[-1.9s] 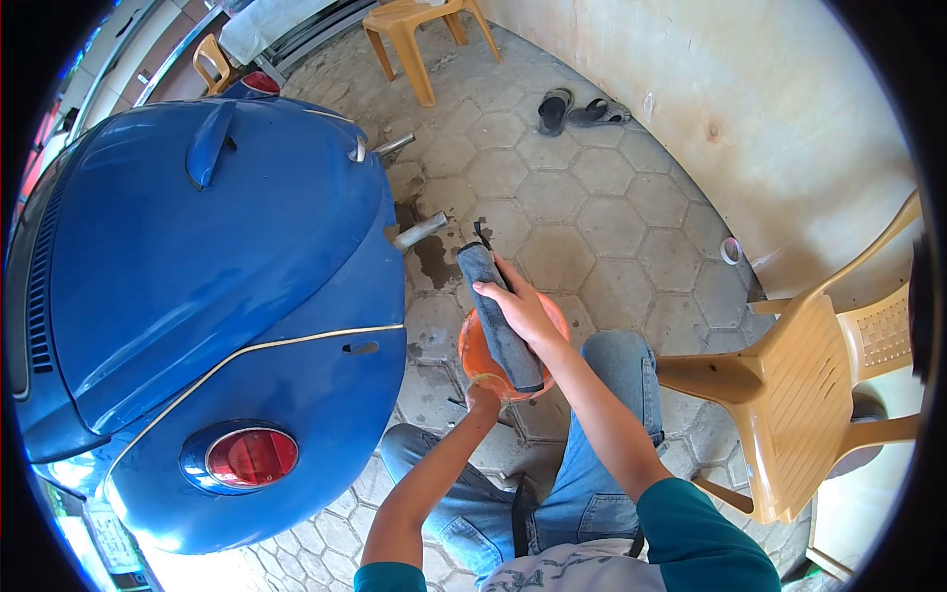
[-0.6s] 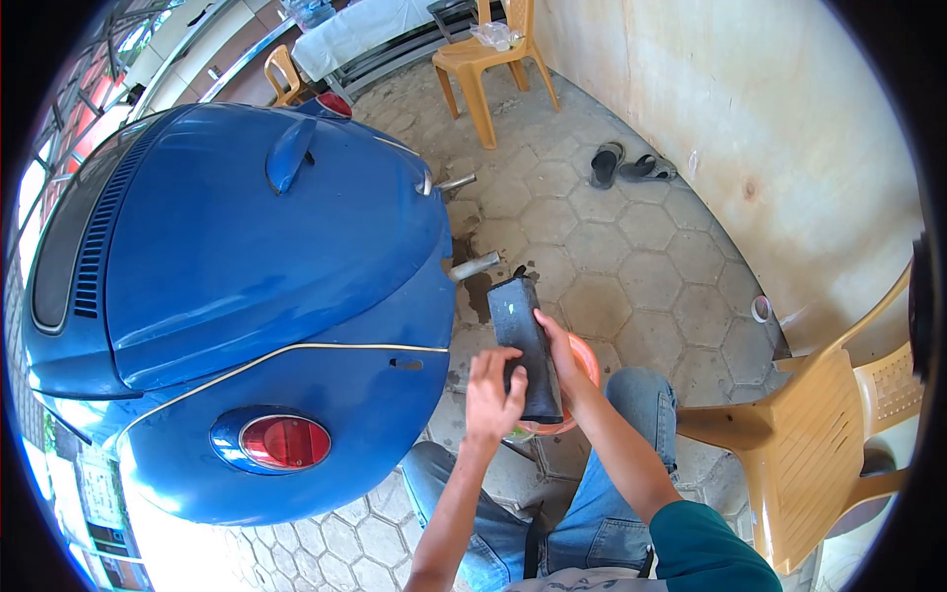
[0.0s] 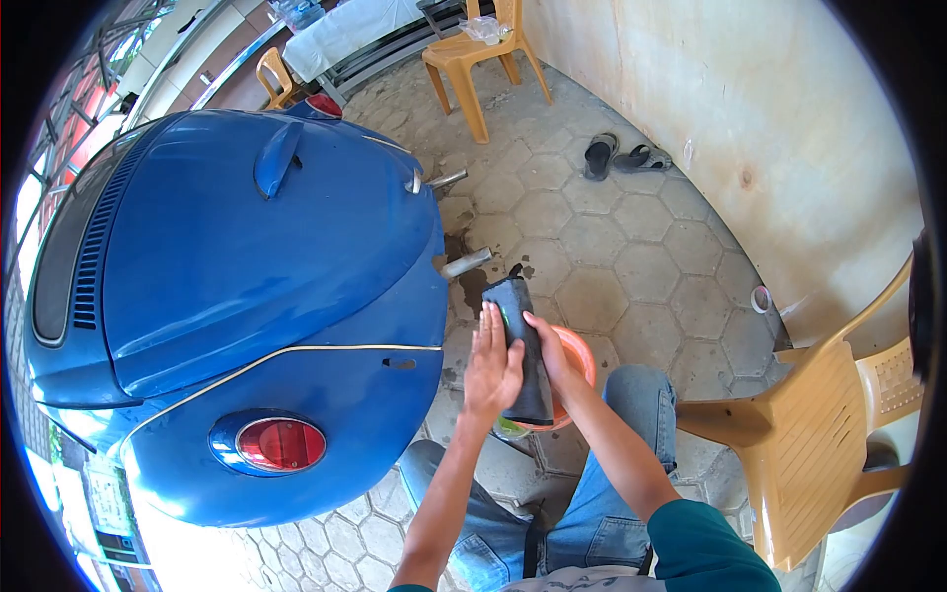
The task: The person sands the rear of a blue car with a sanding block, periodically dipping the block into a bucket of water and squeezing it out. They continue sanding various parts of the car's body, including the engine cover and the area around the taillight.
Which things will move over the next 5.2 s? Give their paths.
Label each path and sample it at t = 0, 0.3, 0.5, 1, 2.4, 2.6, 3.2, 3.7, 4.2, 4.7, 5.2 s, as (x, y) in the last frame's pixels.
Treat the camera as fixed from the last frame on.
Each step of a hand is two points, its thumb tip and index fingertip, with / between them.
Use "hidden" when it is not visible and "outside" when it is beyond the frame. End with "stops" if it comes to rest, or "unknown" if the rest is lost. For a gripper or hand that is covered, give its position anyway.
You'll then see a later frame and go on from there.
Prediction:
dark gray sanding block: (521, 349) (523, 353) (533, 341) (589, 321) (353, 383) (236, 390) (208, 398) (225, 346) (184, 278) (261, 294) (248, 268)
left hand: (524, 350)/(496, 311) (524, 339)/(497, 303) (542, 371)/(520, 329) (540, 373)/(539, 366) (223, 442)/(212, 426) (209, 451)/(198, 429) (210, 454)/(197, 433) (209, 455)/(196, 433) (134, 341)/(120, 319) (163, 340)/(150, 312) (194, 328)/(183, 294)
right hand: (531, 311)/(505, 315) (529, 317)/(507, 321) (540, 312)/(518, 321) (605, 286)/(604, 285) (338, 374)/(342, 330) (240, 411)/(218, 383) (213, 416)/(194, 396) (229, 361)/(200, 342) (172, 284)/(154, 251) (250, 289)/(246, 246) (237, 263)/(238, 220)

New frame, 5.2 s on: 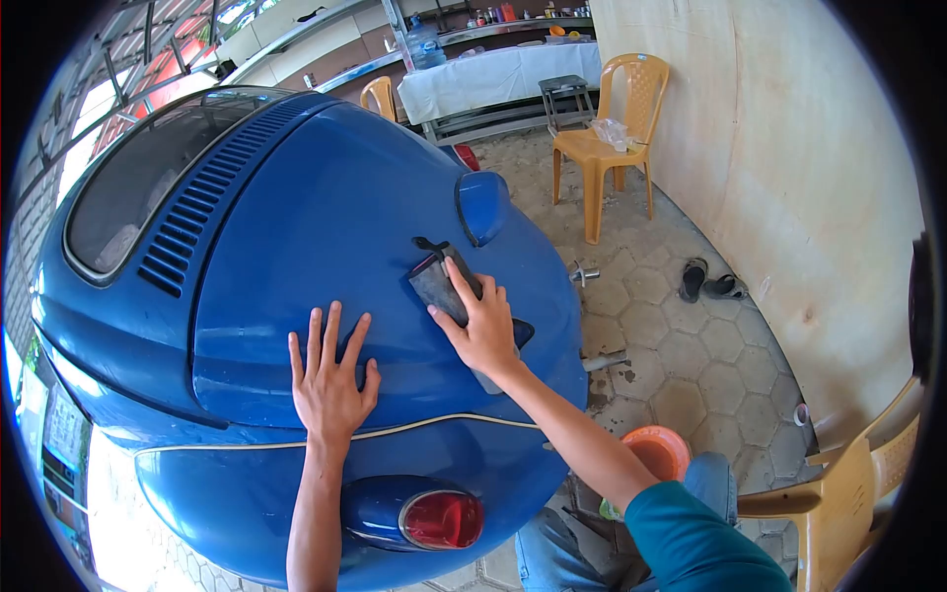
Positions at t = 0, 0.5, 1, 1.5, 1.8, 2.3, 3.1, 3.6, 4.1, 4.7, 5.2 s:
dark gray sanding block: (462, 317) (451, 304) (505, 375) (578, 365) (556, 362) (576, 349) (466, 316) (444, 293) (391, 318) (488, 321) (486, 315)
left hand: (363, 362)/(365, 316) (362, 360)/(361, 313) (363, 362)/(365, 322) (366, 357)/(372, 317) (366, 357)/(370, 316) (369, 357)/(371, 317) (354, 351)/(354, 318) (332, 346)/(330, 309) (320, 354)/(315, 325) (309, 367)/(315, 357) (312, 353)/(313, 333)
right hand: (445, 304)/(465, 257) (432, 304)/(449, 253) (491, 360)/(517, 314) (568, 335)/(592, 321) (551, 336)/(577, 309) (565, 323)/(586, 304) (440, 327)/(444, 277) (411, 303)/(414, 251) (383, 333)/(368, 282) (451, 316)/(458, 270) (448, 301)/(465, 258)

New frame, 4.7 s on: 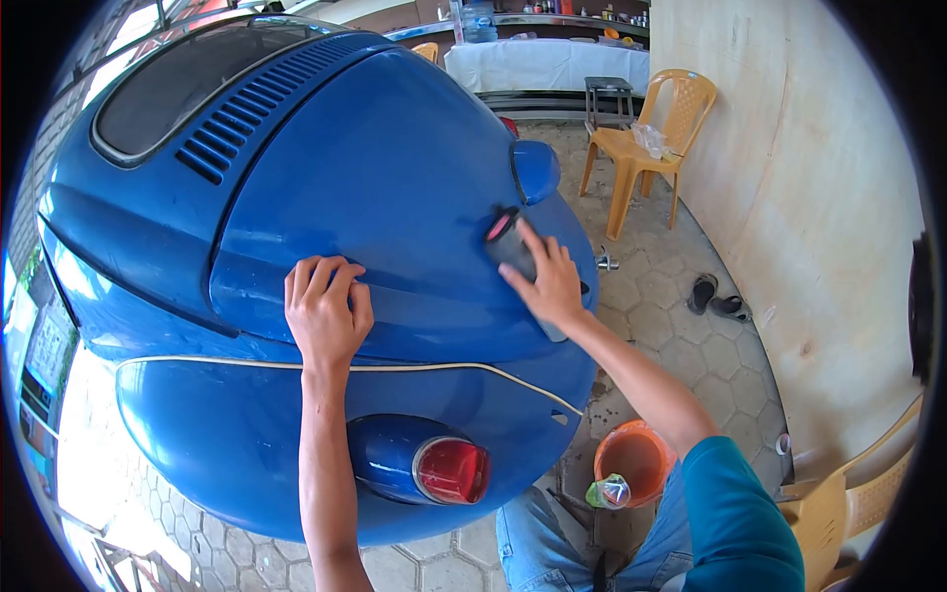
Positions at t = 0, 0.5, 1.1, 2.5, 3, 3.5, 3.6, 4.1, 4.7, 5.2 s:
dark gray sanding block: (530, 274) (528, 268) (434, 310) (571, 348) (544, 363) (552, 350) (544, 303) (535, 302) (512, 379) (503, 296)
left hand: (350, 280)/(358, 271) (356, 266)/(362, 245) (280, 251)/(277, 212) (414, 286)/(424, 251) (435, 302)/(446, 261) (446, 295)/(455, 257) (447, 295)/(456, 256) (448, 290)/(458, 252) (439, 291)/(452, 254) (385, 256)/(388, 221)
right hand: (495, 262)/(510, 219) (495, 247)/(517, 210) (424, 324)/(416, 276) (556, 325)/(581, 305) (542, 329)/(576, 302) (537, 319)/(570, 292) (532, 286)/(564, 260) (519, 284)/(553, 252) (492, 363)/(522, 321) (484, 269)/(516, 227)

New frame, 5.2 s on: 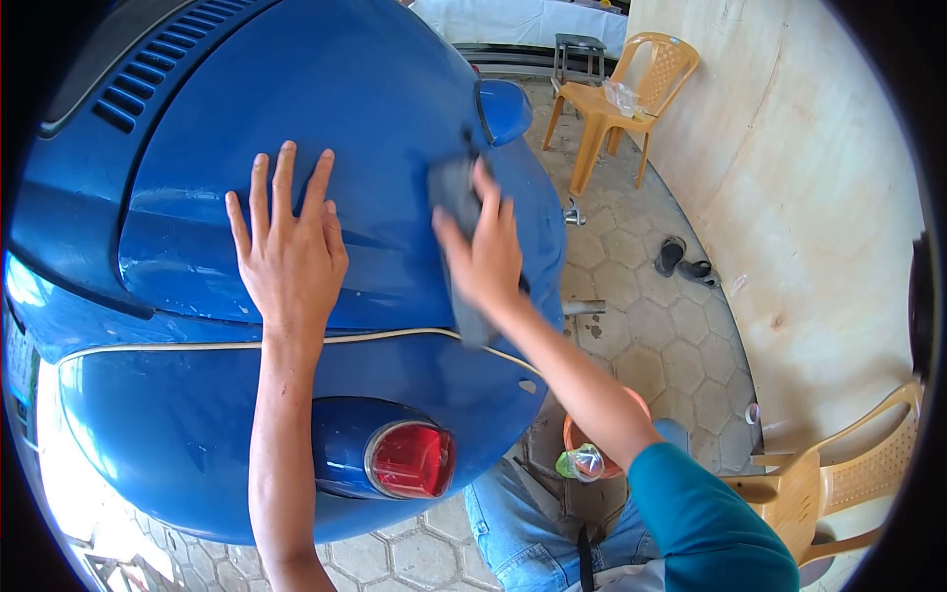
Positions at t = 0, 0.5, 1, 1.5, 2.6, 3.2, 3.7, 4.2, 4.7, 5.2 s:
dark gray sanding block: (466, 249) (437, 167) (298, 223) (227, 212) (469, 258) (533, 265) (545, 297) (565, 248) (526, 300) (370, 334)
left hand: (320, 201)/(325, 157) (244, 208)/(250, 147) (125, 253)/(117, 221) (124, 288)/(120, 231) (326, 203)/(334, 154) (328, 202)/(337, 152) (333, 200)/(338, 149) (385, 160)/(386, 120) (390, 168)/(389, 123) (213, 170)/(196, 135)
right hand: (444, 215)/(483, 166) (396, 160)/(422, 96) (278, 244)/(247, 177) (209, 231)/(157, 176) (447, 243)/(481, 187) (517, 242)/(554, 204) (546, 263)/(574, 243) (555, 223)/(577, 210) (506, 288)/(536, 246) (358, 366)/(324, 330)

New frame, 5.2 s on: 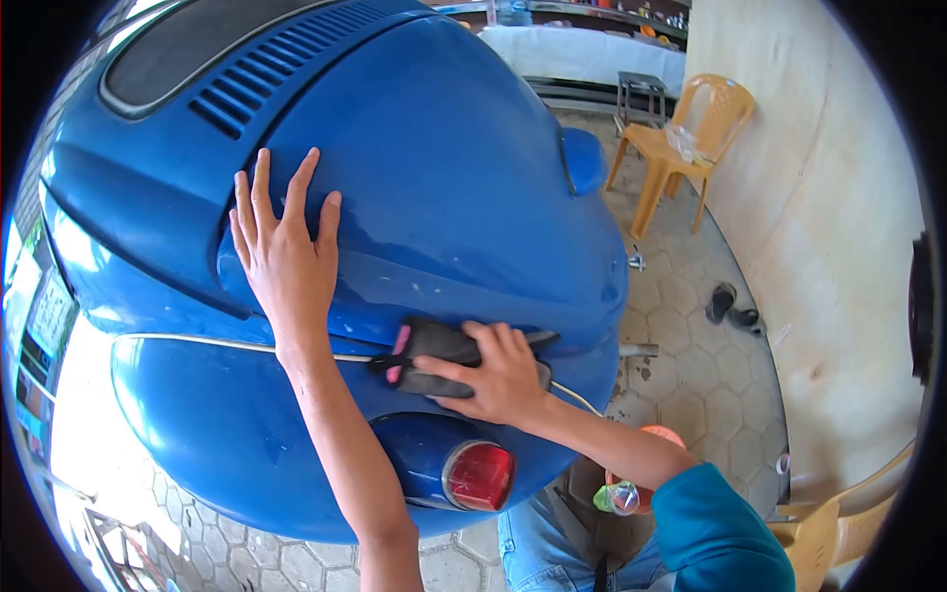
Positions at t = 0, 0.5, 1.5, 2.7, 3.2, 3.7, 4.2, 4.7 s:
dark gray sanding block: (462, 361) (423, 279) (544, 295) (627, 307) (628, 306) (605, 298) (498, 354) (410, 262)
left hand: (329, 193)/(313, 157) (217, 223)/(220, 217) (436, 216)/(442, 174) (461, 210)/(461, 169) (460, 210)/(458, 166) (381, 203)/(384, 180) (315, 222)/(322, 189) (186, 260)/(209, 244)
right hand: (444, 387)/(424, 354) (401, 304)/(385, 244) (515, 276)/(550, 227) (620, 274)/(647, 257) (621, 274)/(639, 263) (596, 270)/(624, 249) (486, 374)/(483, 333) (381, 290)/(365, 225)

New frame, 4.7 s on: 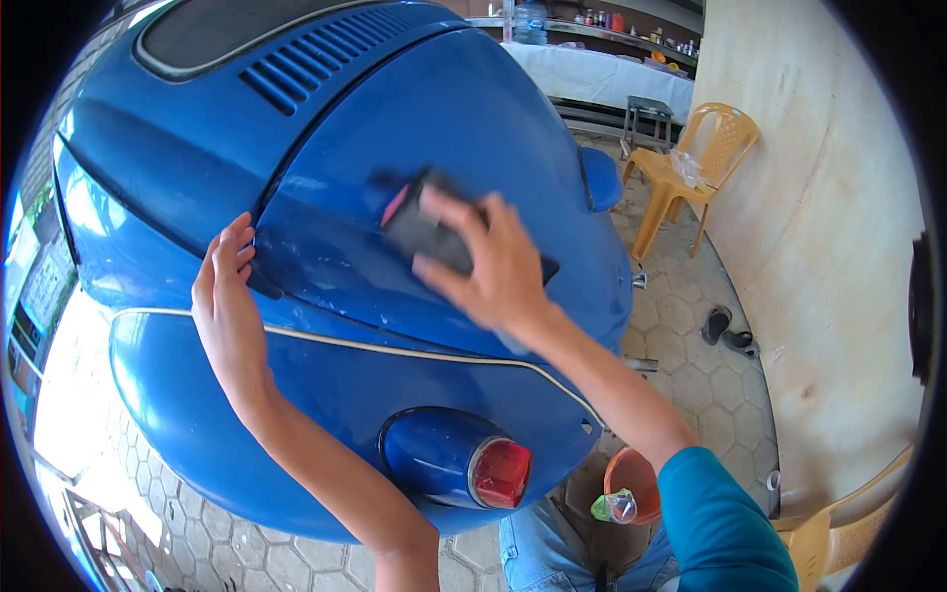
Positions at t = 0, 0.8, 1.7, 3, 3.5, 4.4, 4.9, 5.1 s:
dark gray sanding block: (456, 255) (450, 167) (519, 193) (520, 198) (499, 152) (606, 396) (603, 438) (600, 449)
left hand: (228, 226)/(249, 215) (292, 211)/(286, 203) (334, 202)/(322, 175) (401, 182)/(387, 154) (388, 182)/(380, 158) (476, 240)/(485, 202) (469, 244)/(485, 211) (482, 260)/(501, 230)
right hand: (422, 280)/(417, 215) (411, 146)/(427, 85) (492, 158)/(517, 112) (486, 162)/(508, 116) (467, 126)/(496, 76) (605, 372)/(632, 356) (587, 430)/(613, 403) (587, 443)/(613, 414)

